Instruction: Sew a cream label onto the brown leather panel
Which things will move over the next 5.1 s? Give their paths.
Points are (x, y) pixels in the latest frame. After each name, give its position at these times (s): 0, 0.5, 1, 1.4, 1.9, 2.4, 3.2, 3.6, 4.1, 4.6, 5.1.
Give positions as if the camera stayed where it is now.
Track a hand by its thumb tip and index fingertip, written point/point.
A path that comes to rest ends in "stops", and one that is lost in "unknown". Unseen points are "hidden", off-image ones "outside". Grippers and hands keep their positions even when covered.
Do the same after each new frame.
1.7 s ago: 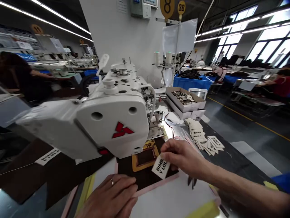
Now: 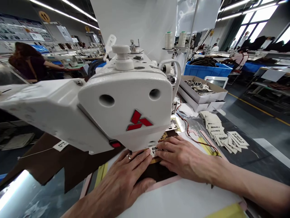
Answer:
brown leather panel: (159, 167) (164, 163) (161, 165) (158, 166) (154, 167) (153, 167) (152, 168) (152, 169) (148, 157) (150, 159) (148, 167)
cream BIMBA Y LOLA label: (155, 151) (159, 149) (154, 151) (154, 152) (153, 153) (153, 152) (153, 153) (154, 153) (151, 147) (151, 147) (145, 153)
left hand: (151, 179)/(154, 156) (153, 181)/(153, 154) (150, 179)/(152, 156) (140, 186)/(146, 162) (135, 185)/(139, 164) (134, 187)/(139, 165) (134, 183)/(139, 164) (133, 182)/(140, 164) (127, 172)/(134, 163) (126, 171)/(133, 163) (125, 181)/(133, 169)
right hand: (162, 161)/(158, 157) (170, 158)/(165, 155) (160, 155)/(162, 156) (159, 155)/(160, 157) (159, 168)/(154, 157) (158, 168)/(155, 157) (158, 167)/(154, 157) (159, 166)/(153, 157) (157, 154)/(155, 150) (157, 155)/(155, 150) (171, 163)/(164, 154)

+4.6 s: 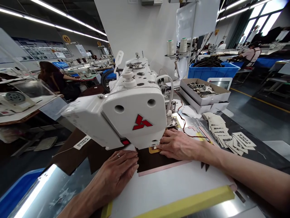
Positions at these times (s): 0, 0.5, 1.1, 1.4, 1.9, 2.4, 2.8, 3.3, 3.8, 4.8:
brown leather panel: (154, 156) (154, 163) (151, 168) (153, 167) stops
cream BIMBA Y LOLA label: (155, 147) (150, 152) (149, 154) (152, 150) (151, 152) (151, 153) (149, 153) stops
left hand: (134, 166)/(140, 160) (134, 174)/(140, 165) (142, 171)/(147, 157) (148, 171)/(154, 155) (149, 172)/(157, 153) (147, 172)/(154, 154) (147, 171)/(156, 155) (147, 171)/(155, 155) (147, 169)/(156, 155) (145, 169)/(155, 156)
right hand: (161, 153)/(159, 150) (173, 161)/(168, 153) (160, 174)/(154, 164) (159, 175)/(155, 166) (161, 168)/(156, 159) (159, 169)/(155, 160) (161, 164)/(158, 159) (161, 164)/(157, 157) (185, 164)/(179, 158) (183, 158)/(179, 155)

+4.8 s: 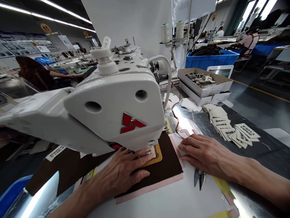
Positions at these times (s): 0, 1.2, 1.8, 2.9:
brown leather panel: (154, 165) (153, 154) (157, 159) (157, 159)
cream BIMBA Y LOLA label: (147, 154) (146, 147) (157, 148) (157, 148)
left hand: (143, 169)/(153, 155) (135, 164)/(140, 149) (113, 185)/(120, 167) (119, 156)/(120, 148)
right hand: (184, 157)/(179, 153) (188, 153)/(185, 149) (192, 148)/(187, 144) (185, 168)/(178, 159)

